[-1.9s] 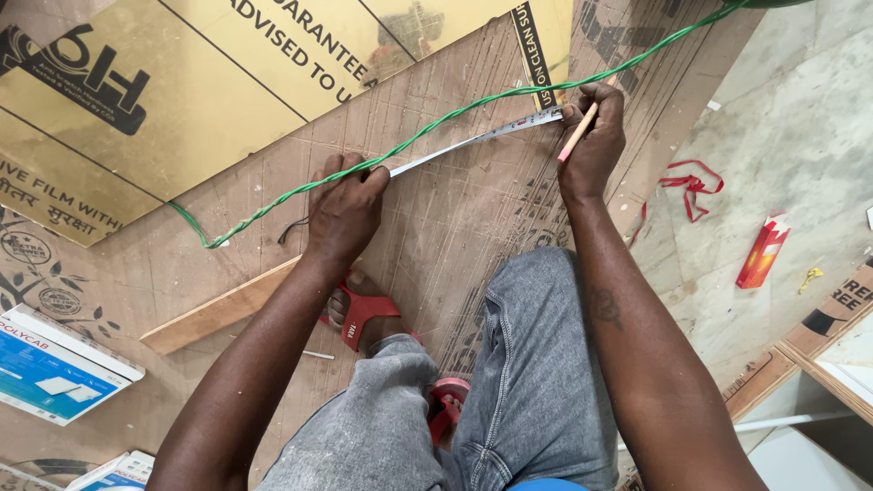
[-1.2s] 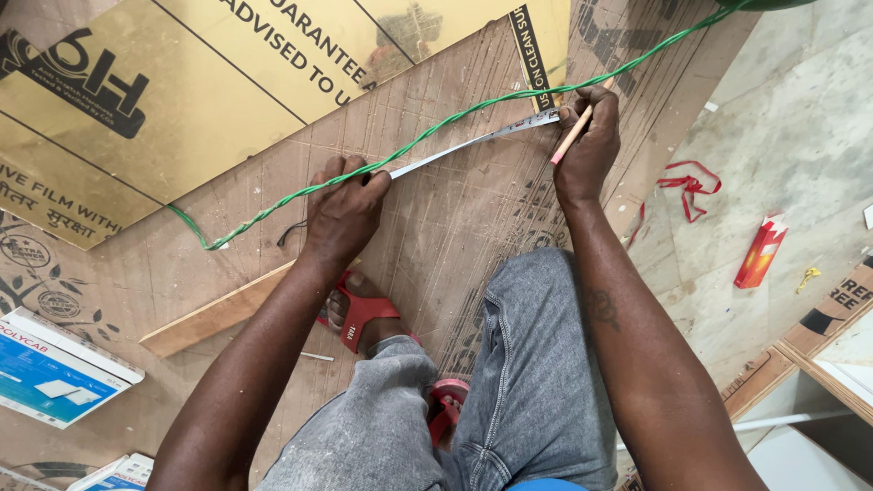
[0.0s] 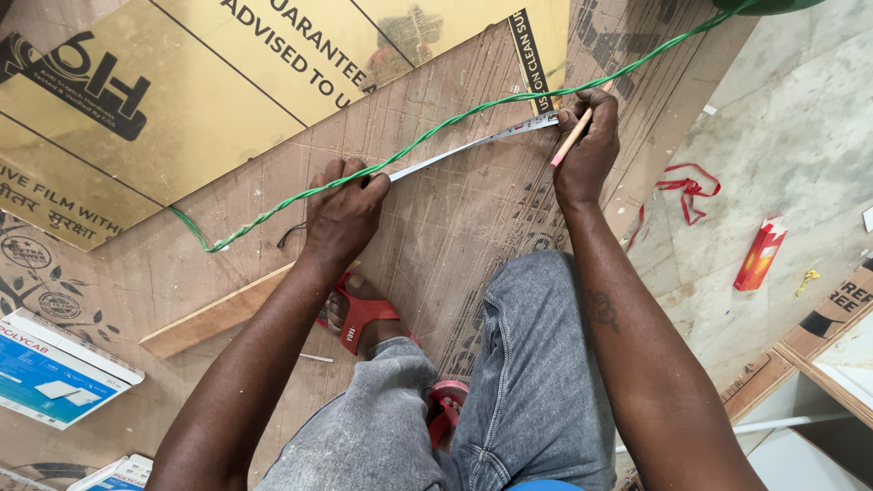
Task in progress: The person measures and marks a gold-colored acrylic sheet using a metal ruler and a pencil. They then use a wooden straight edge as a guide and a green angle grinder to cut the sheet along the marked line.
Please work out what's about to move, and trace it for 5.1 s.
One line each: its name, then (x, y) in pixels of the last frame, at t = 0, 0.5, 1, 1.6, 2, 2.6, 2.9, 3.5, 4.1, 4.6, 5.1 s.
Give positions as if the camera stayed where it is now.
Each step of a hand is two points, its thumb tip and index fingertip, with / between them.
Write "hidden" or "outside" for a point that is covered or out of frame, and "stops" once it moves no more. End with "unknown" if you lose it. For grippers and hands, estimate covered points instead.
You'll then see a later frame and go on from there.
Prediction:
blue tape measure with metal blade: (443, 155) (443, 155) (443, 155) (443, 157) (443, 156) (441, 160) (438, 168) (352, 46) (356, 40) (426, 10) (424, 13)
wooden pencil with pink end: (577, 130) (577, 130) (578, 130) (578, 129) (578, 128) (571, 129) (587, 143) (545, 155) (543, 145) (542, 136) (543, 134)
left hand: (375, 191)/(376, 190) (374, 191)/(377, 189) (376, 192)/(375, 192) (376, 192)/(375, 192) (376, 192)/(374, 193) (373, 190)/(373, 192) (361, 201)/(368, 193) (277, 81)/(271, 79) (279, 72)/(272, 68) (361, 40)/(350, 42) (357, 48)/(348, 48)
right hand: (563, 112)/(578, 97) (563, 113)/(580, 96) (562, 114)/(580, 97) (560, 115)/(578, 97) (562, 113)/(579, 97) (556, 113)/(576, 99) (565, 124)/(588, 110) (510, 168)/(554, 124) (513, 160)/(551, 112) (511, 154)/(550, 102) (511, 152)/(554, 95)

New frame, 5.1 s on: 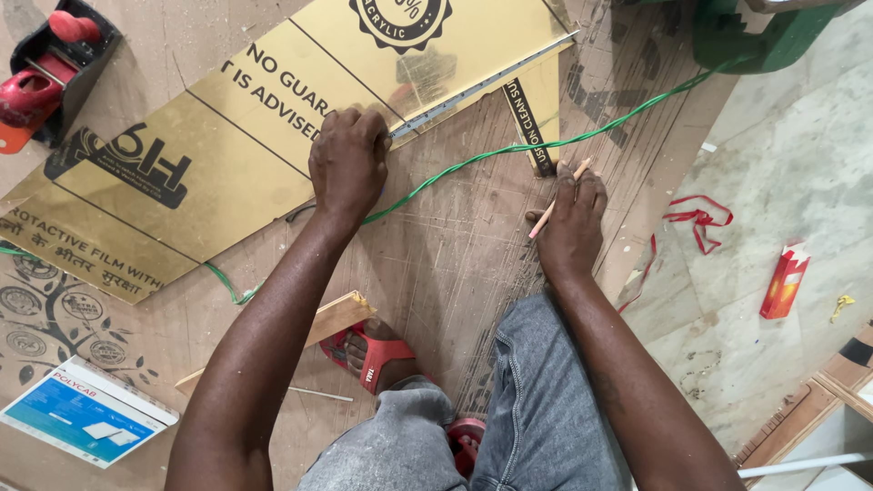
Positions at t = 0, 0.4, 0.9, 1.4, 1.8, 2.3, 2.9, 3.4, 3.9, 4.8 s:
blue tape measure with metal blade: (443, 106) (432, 116) (439, 112) (438, 105) (433, 105) (436, 104) (428, 129) (409, 131) (425, 196) (435, 193)
wooden pencil with pink end: (559, 199) (559, 201) (561, 198) (563, 202) (606, 222) (666, 135) (638, 196) (581, 210) (621, 191) (593, 171)
left hand: (385, 138)/(377, 140) (380, 141)/(379, 141) (383, 142)/(378, 142) (380, 145)/(372, 143) (379, 148)/(369, 143) (382, 145)/(370, 141) (373, 160)/(367, 163) (384, 135)/(380, 141) (368, 207)/(371, 206) (384, 219)/(378, 213)
right hand: (529, 216)/(567, 165) (528, 219)/(565, 165) (528, 217)/(567, 163) (531, 215)/(567, 166) (575, 193)/(580, 172) (628, 134)/(629, 128) (615, 168)/(616, 158) (560, 184)/(563, 174) (598, 163)/(605, 152) (571, 148)/(584, 141)

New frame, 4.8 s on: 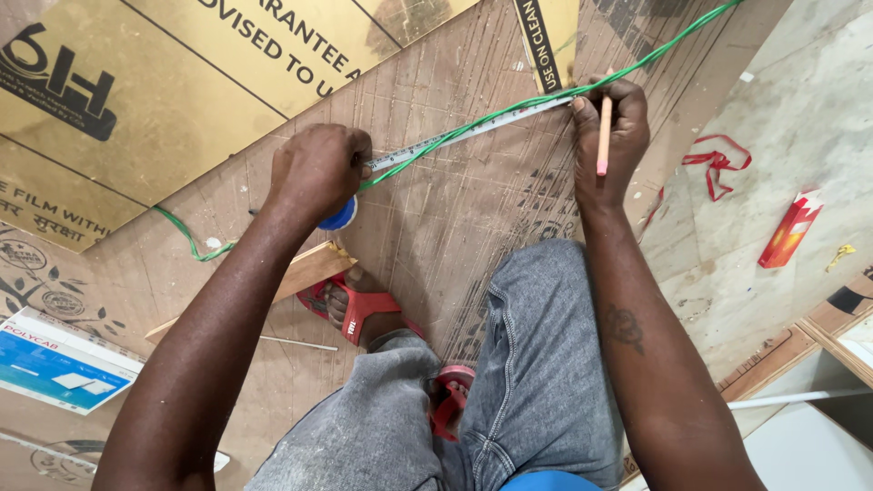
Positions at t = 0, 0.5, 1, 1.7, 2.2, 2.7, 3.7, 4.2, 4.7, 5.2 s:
blue tape measure with metal blade: (423, 147) (426, 150) (427, 147) (433, 139) (436, 140) (435, 139) (435, 140) (440, 135) (432, 53) (416, 57)
wooden pencil with pink end: (604, 128) (601, 125) (601, 124) (595, 120) (594, 121) (594, 123) (596, 123) (608, 140) (595, 193) (643, 56)
left hand: (364, 174)/(358, 167) (359, 167)/(357, 167) (363, 168)/(360, 166) (363, 172)/(365, 169) (363, 172)/(365, 169) (363, 172)/(366, 168) (364, 173)/(367, 169) (367, 172)/(363, 174) (376, 74)/(363, 80) (371, 69)/(363, 80)
right hand: (582, 99)/(598, 91) (572, 97)/(592, 85) (572, 98)/(594, 85) (571, 94)/(592, 80) (571, 95)/(592, 82) (570, 97)/(593, 83) (570, 94)/(594, 83) (584, 107)/(610, 96) (581, 156)/(599, 145) (634, 18)/(652, 4)

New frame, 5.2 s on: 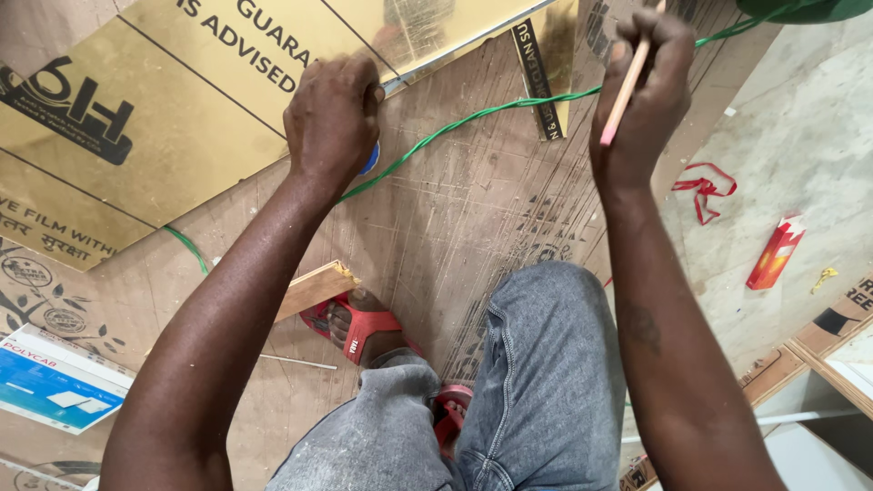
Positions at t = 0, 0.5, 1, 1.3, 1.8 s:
wooden pencil with pink end: (632, 75) (603, 36) (634, 27) (666, 25) (723, 23)
right hand: (622, 40)/(638, 27) (606, 5)/(612, 3) outside/(618, 11) outside/(631, 15) outside/(650, 22)

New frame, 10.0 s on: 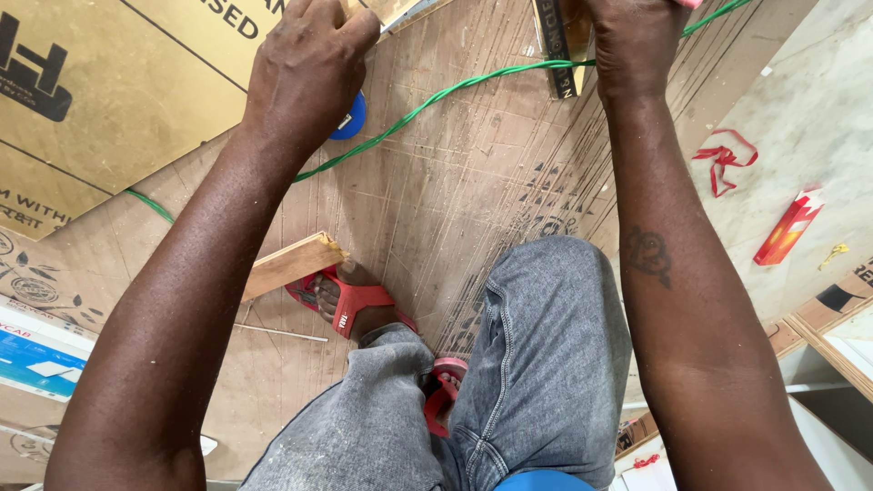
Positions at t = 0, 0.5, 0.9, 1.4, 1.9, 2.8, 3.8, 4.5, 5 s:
blue tape measure with metal blade: (351, 113) (352, 111) (354, 111) (354, 112) (351, 113) (415, 20) (301, 47) (220, 53) (240, 57)
wooden pencil with pink end: (689, 3) (692, 2) (693, 0) outside outside outside (617, 9) (562, 64) (520, 165)
small gold acrylic offcut with black stripe: (563, 41) (563, 41) (563, 41) (563, 41) (563, 41) (563, 41) (563, 41) (554, 34) (489, 133)
left hand: (349, 38)/(361, 27) (343, 38)/(354, 33) (345, 38)/(356, 32) (355, 39)/(360, 34) (354, 35)/(358, 33) (345, 54)/(357, 51) (292, 58)/(278, 60) (206, 63)/(209, 67) (227, 68)/(221, 73)
right hand: outside outside outside outside outside outside outside (518, 70)/(588, 7) (502, 180)/(518, 124)

